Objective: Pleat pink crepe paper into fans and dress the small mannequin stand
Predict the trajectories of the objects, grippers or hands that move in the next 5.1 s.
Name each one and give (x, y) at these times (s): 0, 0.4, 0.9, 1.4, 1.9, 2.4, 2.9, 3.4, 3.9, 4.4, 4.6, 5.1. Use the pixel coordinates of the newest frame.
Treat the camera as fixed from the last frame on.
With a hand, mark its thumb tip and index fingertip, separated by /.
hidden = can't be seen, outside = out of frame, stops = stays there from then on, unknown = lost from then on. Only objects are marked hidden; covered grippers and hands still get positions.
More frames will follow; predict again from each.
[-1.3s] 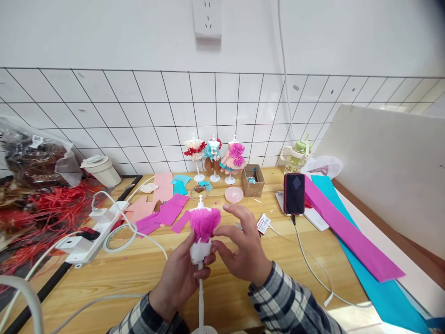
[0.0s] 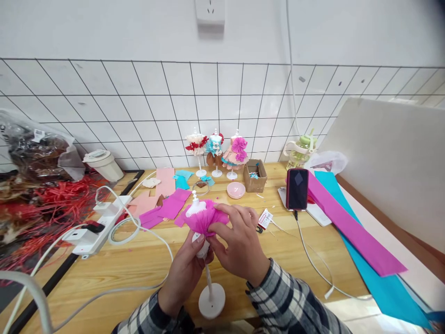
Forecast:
small white mannequin stand with magenta pleated paper: (201, 237) (203, 234) (201, 233) (206, 235) (210, 237) (207, 241) (204, 244) (205, 242) (209, 243) (205, 239) (203, 238) (207, 235)
left hand: (202, 235)/(207, 233) (205, 235)/(210, 233) (204, 232)/(210, 234) (206, 234)/(214, 235) (213, 236)/(217, 229) (214, 240)/(215, 231) (213, 240)/(213, 231) (214, 238)/(212, 232) (218, 242)/(218, 239) (202, 231)/(208, 232) (199, 229)/(206, 232) (204, 230)/(210, 224)
right hand: (211, 236)/(209, 232) (215, 233)/(215, 232) (217, 231)/(218, 217) (226, 231)/(221, 236) (218, 230)/(204, 232) (209, 232)/(206, 209) (215, 232)/(216, 223) (219, 232)/(220, 225) (215, 227)/(212, 218) (220, 249)/(211, 238) (219, 248)/(211, 238) (215, 228)/(219, 226)

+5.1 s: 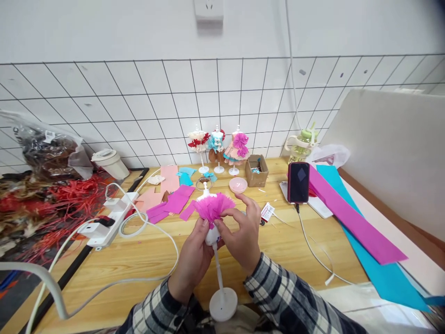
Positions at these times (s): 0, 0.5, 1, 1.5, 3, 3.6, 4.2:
small white mannequin stand with magenta pleated paper: (211, 225) (216, 227) (217, 231) (214, 231) (211, 230) (191, 226) (235, 184)
left hand: (208, 220)/(214, 216) (214, 224)/(219, 218) (213, 225)/(219, 228) (210, 226)/(218, 229) (209, 222)/(215, 227) (189, 221)/(196, 221) (203, 230)/(202, 218)
right hand: (219, 219)/(222, 217) (221, 219)/(228, 225) (222, 217)/(235, 224) (218, 220)/(231, 206) (219, 219)/(221, 223) (208, 263)/(209, 269) (226, 208)/(222, 213)

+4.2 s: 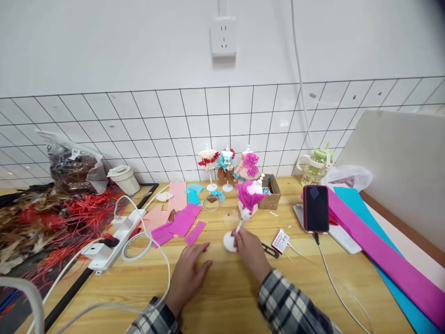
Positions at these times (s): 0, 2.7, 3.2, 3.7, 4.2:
small magenta crepe paper strip: (195, 233) (205, 250) (205, 254) (151, 222) (151, 230)
left hand: (211, 261)/(210, 245) (202, 257)/(207, 252) (201, 259)/(204, 259) (168, 226)/(163, 214) (179, 229)/(181, 230)

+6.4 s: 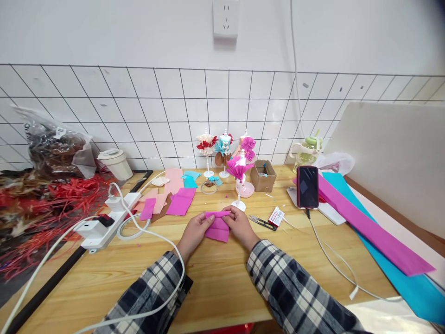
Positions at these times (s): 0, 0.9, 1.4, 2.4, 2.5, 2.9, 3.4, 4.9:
magenta crepe paper sheet: (217, 225) (215, 226) (216, 225) (216, 216) (216, 216) (216, 217) (216, 216) (215, 219)
left hand: (216, 217)/(219, 216) (214, 221)/(215, 215) (205, 210)/(214, 214) (217, 223)/(216, 220) (217, 222)/(215, 219) (213, 217)/(213, 217) (213, 217)/(208, 210) (214, 219)/(213, 218)
right hand: (221, 216)/(223, 214) (223, 222)/(219, 216) (228, 217)/(220, 216) (222, 214)/(221, 217) (220, 217)/(219, 215) (221, 219)/(229, 198) (223, 219)/(219, 214) (219, 221)/(222, 218)

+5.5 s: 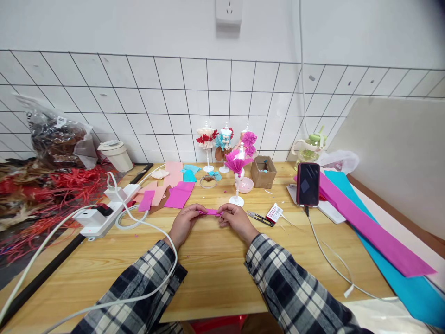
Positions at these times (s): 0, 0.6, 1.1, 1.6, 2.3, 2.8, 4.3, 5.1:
magenta crepe paper sheet: (211, 212) (214, 214) (214, 203) (212, 201) (203, 200) stops
black thread snips: (260, 218) (260, 218) (260, 218) (260, 218) (252, 215) (225, 213) (223, 217) (222, 216)
left hand: (202, 211)/(205, 212) (209, 212)/(207, 214) (214, 207)/(217, 207) (218, 205)/(217, 207) (209, 203)/(208, 204) (210, 203)/(209, 204) (214, 206)/(212, 207) (213, 206)/(211, 207)
right hand: (219, 214)/(218, 213) (220, 210)/(219, 207) (222, 206)/(226, 197) (221, 206)/(226, 199) (251, 211)/(255, 211) (224, 217)/(225, 216) (221, 212)/(220, 219) (221, 211)/(220, 219)

